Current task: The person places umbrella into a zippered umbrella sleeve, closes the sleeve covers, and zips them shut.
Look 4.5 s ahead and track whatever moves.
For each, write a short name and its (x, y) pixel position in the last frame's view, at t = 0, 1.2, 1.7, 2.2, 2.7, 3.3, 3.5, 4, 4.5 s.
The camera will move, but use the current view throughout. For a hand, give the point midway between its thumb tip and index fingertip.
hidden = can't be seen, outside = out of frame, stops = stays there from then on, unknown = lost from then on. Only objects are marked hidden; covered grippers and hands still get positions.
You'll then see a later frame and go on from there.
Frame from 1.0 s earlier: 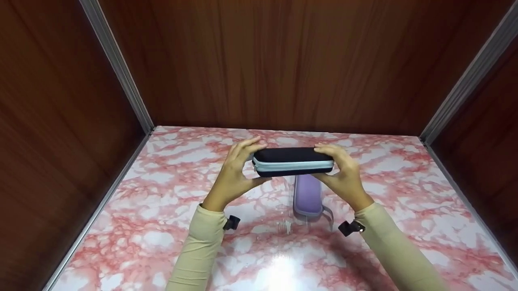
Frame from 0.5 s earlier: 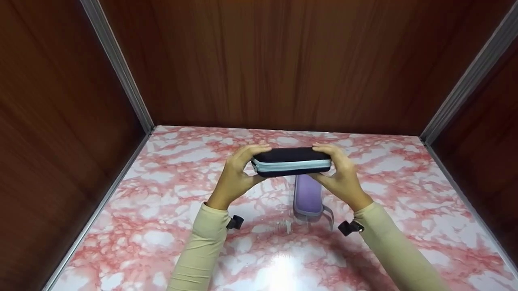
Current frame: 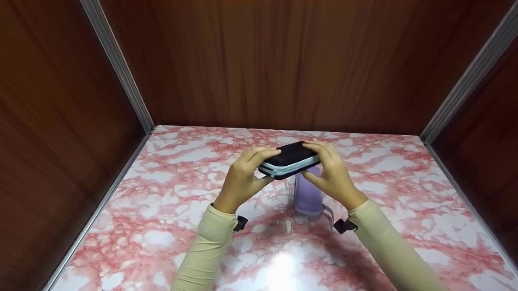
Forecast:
left hand: (282, 161) (298, 163) (300, 176) (303, 173) (296, 170) (293, 169) (290, 170) (284, 167) (283, 167)
right hand: (307, 155) (297, 161) (297, 161) (297, 160) (300, 160) (301, 159) stops

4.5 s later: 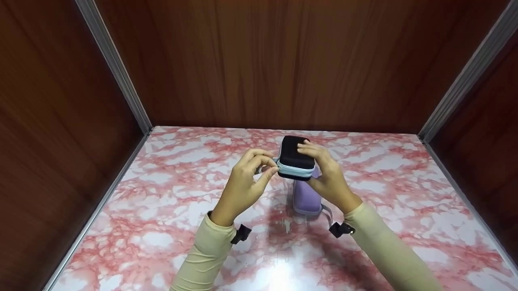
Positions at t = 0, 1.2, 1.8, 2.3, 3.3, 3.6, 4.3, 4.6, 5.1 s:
black zippered umbrella case: (296, 157) (292, 158) (293, 158) (291, 159) (282, 157) (278, 157) (272, 167) (269, 176) (267, 184)
left hand: (281, 167) (273, 163) (273, 159) (266, 145) (273, 153) (270, 154) (267, 166) (264, 174) (264, 182)
right hand: (303, 159) (299, 160) (300, 160) (297, 163) (296, 157) (300, 153) (287, 166) (283, 174) (279, 183)

